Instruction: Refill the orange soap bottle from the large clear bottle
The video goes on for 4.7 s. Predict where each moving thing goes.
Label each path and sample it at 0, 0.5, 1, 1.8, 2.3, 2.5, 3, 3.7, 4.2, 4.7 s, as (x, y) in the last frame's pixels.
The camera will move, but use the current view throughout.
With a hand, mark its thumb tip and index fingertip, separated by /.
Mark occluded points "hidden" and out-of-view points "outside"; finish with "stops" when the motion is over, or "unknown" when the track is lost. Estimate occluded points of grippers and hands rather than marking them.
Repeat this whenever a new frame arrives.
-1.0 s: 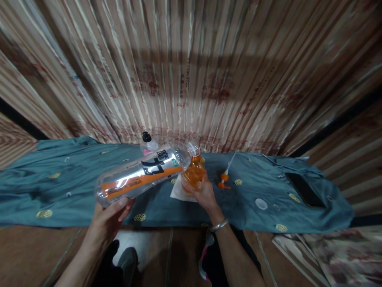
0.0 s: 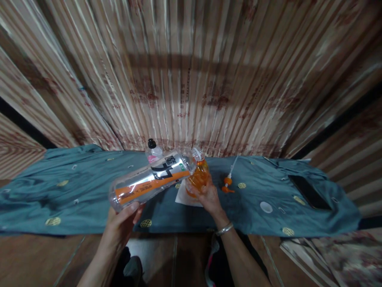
left hand: (143, 197)/(139, 191) (142, 200)/(138, 189) (140, 199)/(137, 190) (138, 200)/(136, 191) stops

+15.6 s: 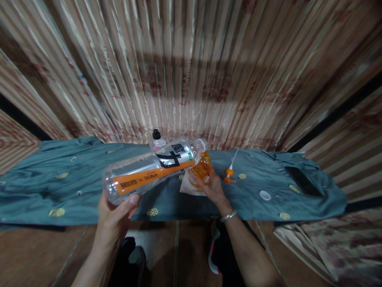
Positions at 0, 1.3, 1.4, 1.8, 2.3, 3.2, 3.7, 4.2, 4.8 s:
left hand: (144, 192)/(133, 181) (143, 191)/(131, 176) (143, 190)/(131, 176) (143, 188)/(134, 175) (145, 189)/(137, 175) (141, 185)/(141, 176) (150, 191)/(145, 175) (149, 190)/(143, 173) (146, 189)/(136, 171)

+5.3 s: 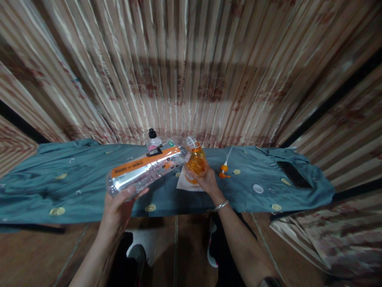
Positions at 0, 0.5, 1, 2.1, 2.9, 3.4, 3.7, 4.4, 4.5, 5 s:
large clear bottle with orange and silver label: (150, 168) (150, 167) (144, 164) (147, 166) (148, 168) (147, 163) (148, 162) (149, 164) stops
left hand: (137, 182)/(131, 167) (136, 179)/(128, 181) (130, 177)/(125, 173) (133, 179)/(126, 163) (135, 179)/(128, 167) (135, 174)/(127, 174) (135, 174)/(128, 166) (140, 178)/(131, 160) (141, 178)/(131, 161) (141, 181)/(127, 166)

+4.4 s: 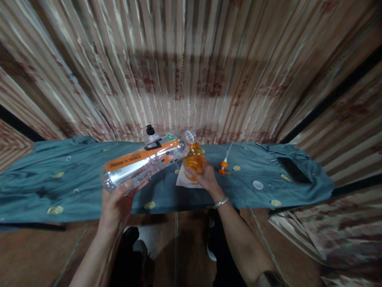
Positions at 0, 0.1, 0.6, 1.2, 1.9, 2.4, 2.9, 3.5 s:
left hand: (137, 176)/(128, 158) (138, 176)/(128, 159) (138, 179)/(124, 163) (139, 180)/(124, 165) (138, 180)/(125, 162) (137, 180)/(121, 162) (136, 181)/(119, 163) (133, 181)/(117, 163)

